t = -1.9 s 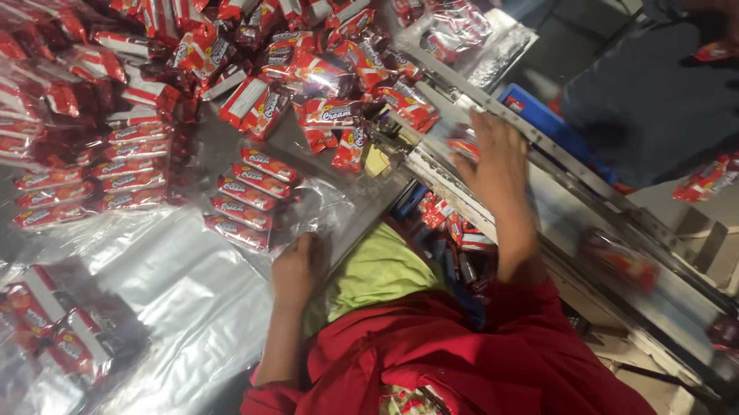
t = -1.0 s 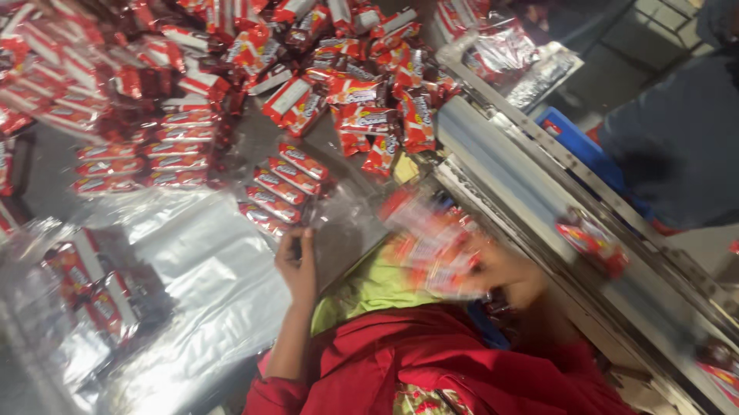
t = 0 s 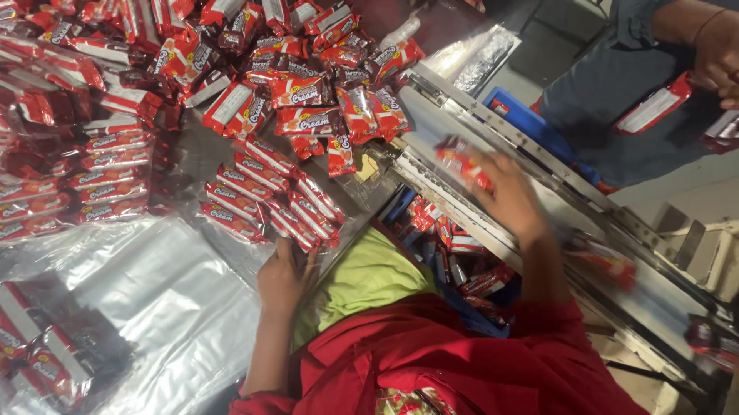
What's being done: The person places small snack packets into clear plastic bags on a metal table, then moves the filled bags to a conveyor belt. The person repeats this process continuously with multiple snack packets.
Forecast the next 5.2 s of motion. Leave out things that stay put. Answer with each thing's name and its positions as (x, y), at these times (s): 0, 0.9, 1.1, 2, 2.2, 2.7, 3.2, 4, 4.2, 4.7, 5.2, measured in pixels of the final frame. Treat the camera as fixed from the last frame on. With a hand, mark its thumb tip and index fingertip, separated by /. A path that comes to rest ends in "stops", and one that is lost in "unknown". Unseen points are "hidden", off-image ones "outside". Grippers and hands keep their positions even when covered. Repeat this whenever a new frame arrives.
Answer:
clear plastic bag: (271, 202) (250, 211) (237, 229) hidden hidden hidden hidden hidden hidden hidden hidden
clear plastic bag: hidden hidden hidden hidden hidden (258, 206) (249, 203) (228, 224) (249, 218) (272, 219) (267, 213)
bunch of red snack packets: (464, 164) (284, 236) (271, 251) hidden hidden hidden hidden hidden hidden hidden hidden
bunch of red snack packets: hidden hidden hidden hidden hidden (449, 150) (519, 146) (265, 248) (242, 240) (268, 219) (268, 215)
left hand: (316, 251)/(290, 248) (303, 274)/(298, 268) (301, 284)/(296, 276) (320, 297)/(279, 266) (332, 290)/(331, 275) (299, 256)/(298, 240) (287, 253)/(285, 245) (227, 239)/(233, 240) (271, 254)/(260, 245) (306, 266)/(285, 262) (303, 273)/(292, 264)
right hand: (473, 188)/(476, 149) (317, 253)/(328, 221) (291, 267)/(292, 236) (280, 141)/(267, 146) (393, 174)/(381, 177) (458, 166)/(457, 127) (496, 164)/(530, 116) (300, 267)/(266, 256) (282, 265)/(261, 255) (309, 286)/(304, 243) (348, 102)/(348, 57)

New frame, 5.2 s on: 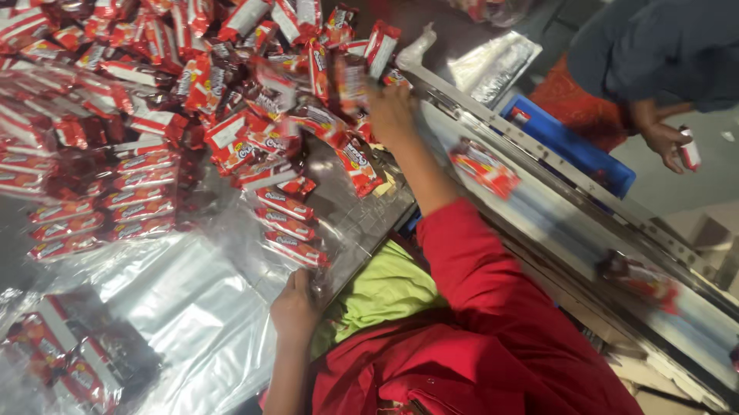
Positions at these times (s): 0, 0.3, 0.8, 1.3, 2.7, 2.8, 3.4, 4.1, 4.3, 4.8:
clear plastic bag: (286, 228) (286, 234) (283, 245) (280, 242) (292, 229) (297, 228) (276, 238) (271, 243) (256, 254) (175, 115)
bunch of red snack packets: hidden (374, 111) (309, 272) (257, 265) hidden hidden hidden hidden hidden hidden
bunch of red snack packets: hidden hidden hidden hidden (321, 221) (329, 226) (311, 232) (311, 232) hidden hidden
bunch of red snack packets: hidden hidden hidden hidden hidden hidden (470, 178) (334, 275) (279, 272) hidden
left hand: (322, 287)/(311, 279) (318, 286)/(310, 276) (321, 292)/(320, 288) (332, 281)/(326, 267) (368, 279)/(360, 265) (363, 275)/(346, 261) (332, 280)/(309, 265) (313, 291)/(307, 287) (310, 309)/(302, 298) (241, 380)/(224, 367)
right hand: (365, 117)/(365, 74) (386, 138)/(374, 91) (335, 277)/(328, 262) (431, 218)/(431, 190) (324, 256)/(325, 232) (324, 256)/(325, 232) (473, 188)/(483, 143) (341, 280)/(335, 259) (314, 279)/(316, 253) (139, 146)/(140, 134)

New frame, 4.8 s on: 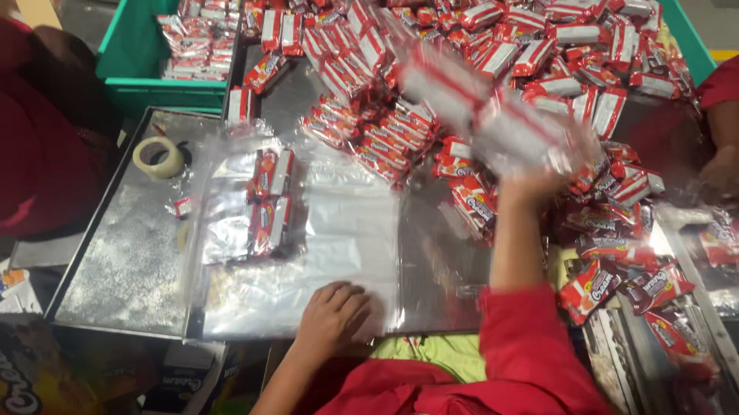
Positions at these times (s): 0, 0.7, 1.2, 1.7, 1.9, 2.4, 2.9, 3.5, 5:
clear plastic bag: hidden (403, 236) (388, 255) (418, 237) (414, 232) (428, 260) (427, 254) (462, 250) (458, 254)
bunch of red snack packets: hidden hidden hidden (669, 292) (706, 307) (459, 280) (430, 261) (465, 254) (470, 246)
left hand: (369, 313)/(373, 293) (392, 283)/(402, 260) (370, 288)/(368, 283) (417, 279)/(420, 269) (416, 279)/(426, 263) (422, 259)/(428, 253) (399, 269)/(402, 259) (447, 294)/(437, 272) (469, 318)/(468, 306)
right hand: (451, 109)/(454, 101) (551, 314)/(628, 294) (554, 182)/(601, 163) (650, 311)/(694, 277) (671, 327)/(737, 295) (463, 312)/(484, 274) (444, 272)/(443, 259) (462, 315)/(482, 291) (453, 322)/(492, 290)

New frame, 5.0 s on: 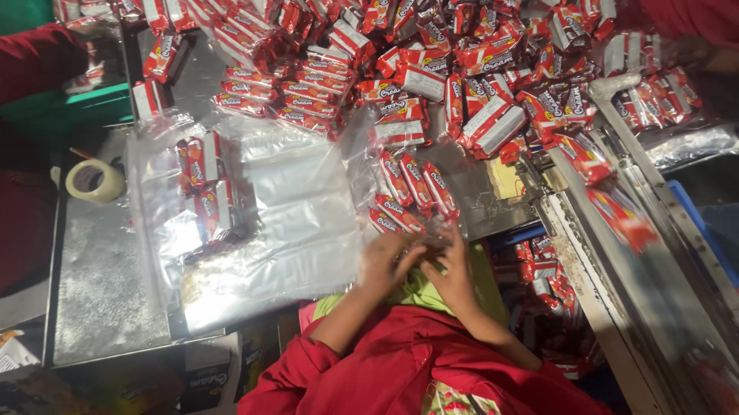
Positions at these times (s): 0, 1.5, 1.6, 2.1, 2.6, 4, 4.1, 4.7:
clear plastic bag: (404, 196) (421, 188) (421, 191) (417, 187) (428, 191) (370, 200) (363, 198) (273, 19)
bunch of red snack packets: hidden (649, 168) (621, 164) (443, 276) (445, 213) hidden hidden hidden
left hand: (425, 254)/(420, 243) (426, 237)/(424, 229) (429, 233)/(426, 228) (415, 211)/(416, 213) (444, 253)/(433, 231) (401, 262)/(397, 254) (394, 258)/(391, 251) (357, 271)/(356, 252)
right hand: (419, 262)/(449, 222) (604, 187)/(654, 137) (604, 187)/(671, 132) (484, 290)/(460, 248) (451, 226)/(460, 214) (418, 250)/(428, 222) (414, 254)/(433, 227) (349, 34)/(349, 17)

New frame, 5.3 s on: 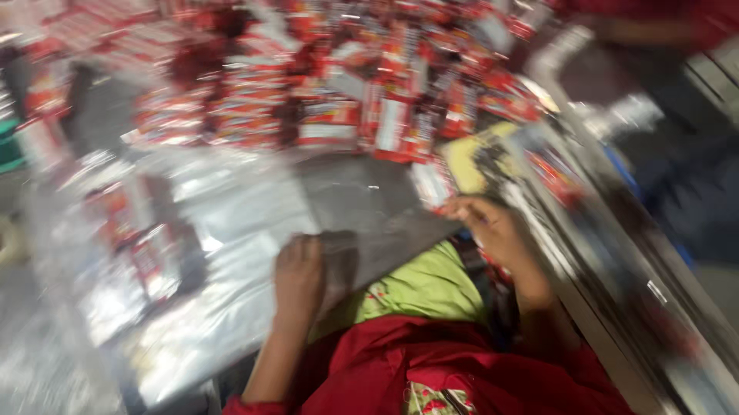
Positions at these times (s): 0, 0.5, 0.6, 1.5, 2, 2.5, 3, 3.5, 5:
clear plastic bag: (289, 213) (328, 213) (331, 213) (349, 222) (363, 214) (359, 197) (367, 198) (366, 206) (359, 200)
bunch of red snack packets: hidden (605, 165) (625, 184) (389, 244) (377, 225) (371, 194) (371, 194) (371, 194) hidden
bunch of red snack packets: hidden hidden hidden hidden hidden hidden (521, 91) (382, 262) (328, 206)
left hand: (321, 256)/(318, 237) (347, 247)/(330, 253) (345, 244)/(330, 250) (346, 226)/(348, 221) (347, 259)/(348, 251) (371, 239)/(359, 239) (375, 239)/(362, 237) (355, 236)/(356, 237) (387, 244)/(379, 241)
right hand: (458, 210)/(447, 207) (578, 183)/(600, 149) (583, 197)/(606, 162) (386, 274)/(396, 229) (384, 224)/(385, 211) (526, 229)/(540, 197) (497, 104)/(535, 74) (399, 261)/(387, 242) (552, 189)/(576, 147)

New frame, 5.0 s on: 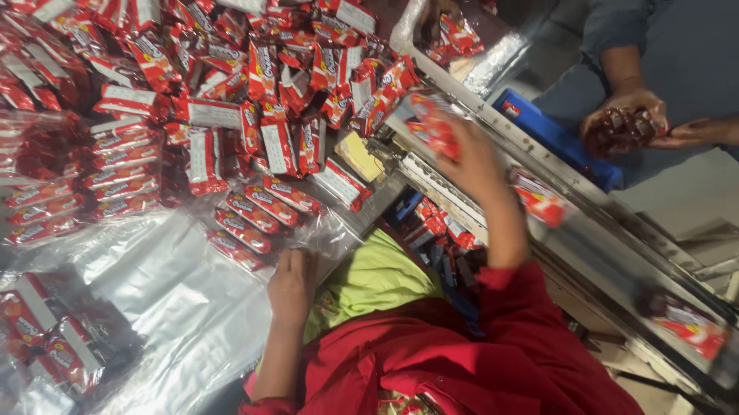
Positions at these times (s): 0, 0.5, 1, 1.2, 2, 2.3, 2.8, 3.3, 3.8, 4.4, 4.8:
clear plastic bag: (271, 225) (257, 230) (270, 225) (261, 226) (258, 223) (255, 223) (244, 239) (192, 288) (52, 183) (50, 161) (50, 161)
clear plastic bag: hidden hidden hidden hidden hidden hidden hidden hidden hidden (215, 279) (247, 255)
bunch of red snack packets: (433, 129) (331, 283) (307, 226) (301, 225) (301, 225) (301, 225) (301, 225) hidden hidden hidden hidden
bunch of red snack packets: hidden hidden hidden hidden (390, 86) (372, 44) (356, 277) (265, 281) hidden hidden hidden
left hand: (313, 259)/(305, 258) (281, 243)/(285, 246) (316, 259)/(301, 257) (315, 258)/(292, 255) (318, 261)/(294, 256) (314, 259)/(292, 256) (285, 260)/(284, 262) (278, 300)/(274, 294) (294, 315)/(292, 296) (287, 301)/(278, 283) (271, 309)/(264, 276)
right hand: (450, 159)/(453, 114) (358, 289)/(333, 241) (331, 257)/(342, 240) (413, 212)/(426, 182) (392, 102)/(405, 56) (369, 67)/(389, 21) (376, 278)/(359, 243) (294, 287)/(297, 250) (153, 182)/(118, 166) (301, 216)/(293, 167) (240, 124)/(227, 86)

